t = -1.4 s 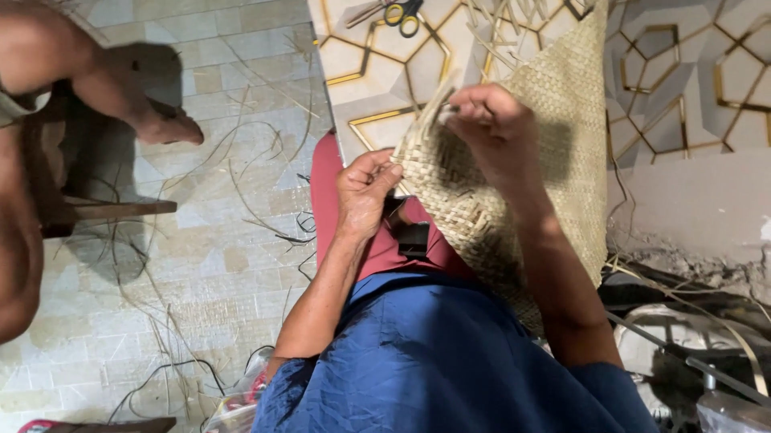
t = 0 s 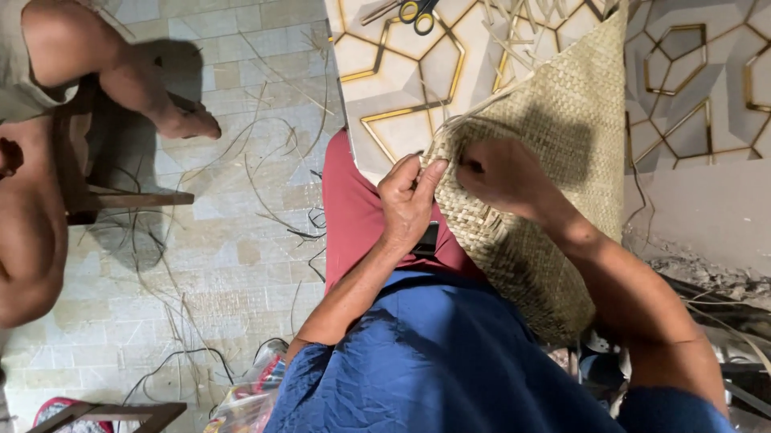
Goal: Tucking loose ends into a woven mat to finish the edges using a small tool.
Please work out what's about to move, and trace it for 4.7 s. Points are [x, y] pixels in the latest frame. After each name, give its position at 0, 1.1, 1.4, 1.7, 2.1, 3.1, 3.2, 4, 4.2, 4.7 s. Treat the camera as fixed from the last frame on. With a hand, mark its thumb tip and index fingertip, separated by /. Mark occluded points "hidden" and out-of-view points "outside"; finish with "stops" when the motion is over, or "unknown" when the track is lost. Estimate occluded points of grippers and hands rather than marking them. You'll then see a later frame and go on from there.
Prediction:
woven straw mat: [548, 168] [549, 167] [547, 174] [547, 173] [552, 170] [526, 154] [529, 148] [528, 138] stops
left hand: [443, 166]/[431, 185] [447, 177]/[447, 182] [445, 169]/[439, 173] [440, 169]/[435, 170] [449, 168]/[446, 172] [387, 132]/[386, 147] [380, 137]/[385, 149] [404, 166]/[393, 139] [389, 152]/[395, 146] [381, 149]/[383, 137]
right hand: [466, 164]/[475, 182] [460, 171]/[466, 184] [463, 172]/[468, 184] [467, 172]/[468, 184] [475, 180]/[475, 187] [517, 167]/[521, 187] [514, 153]/[510, 166] [437, 155]/[435, 145] [431, 161]/[435, 147] [438, 157]/[438, 152]

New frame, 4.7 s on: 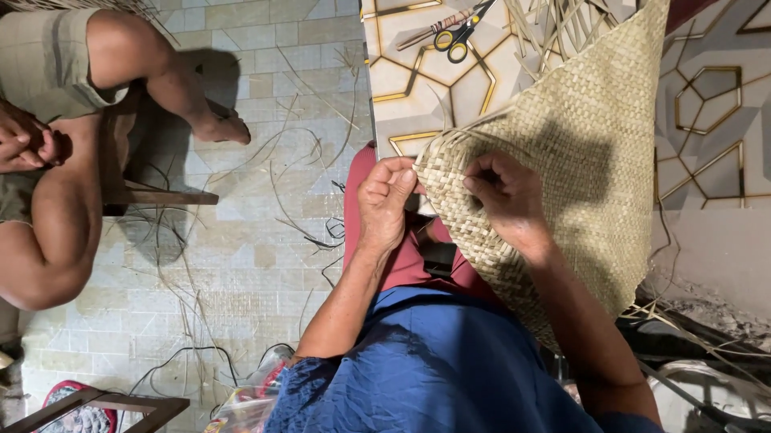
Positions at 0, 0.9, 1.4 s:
woven straw mat: [560, 166] [560, 172] [573, 179]
left hand: [410, 168]/[412, 157] [409, 178]/[415, 170] [389, 92]/[393, 102]
right hand: [465, 180]/[465, 175] [414, 172]/[419, 157] [419, 157]/[423, 157]

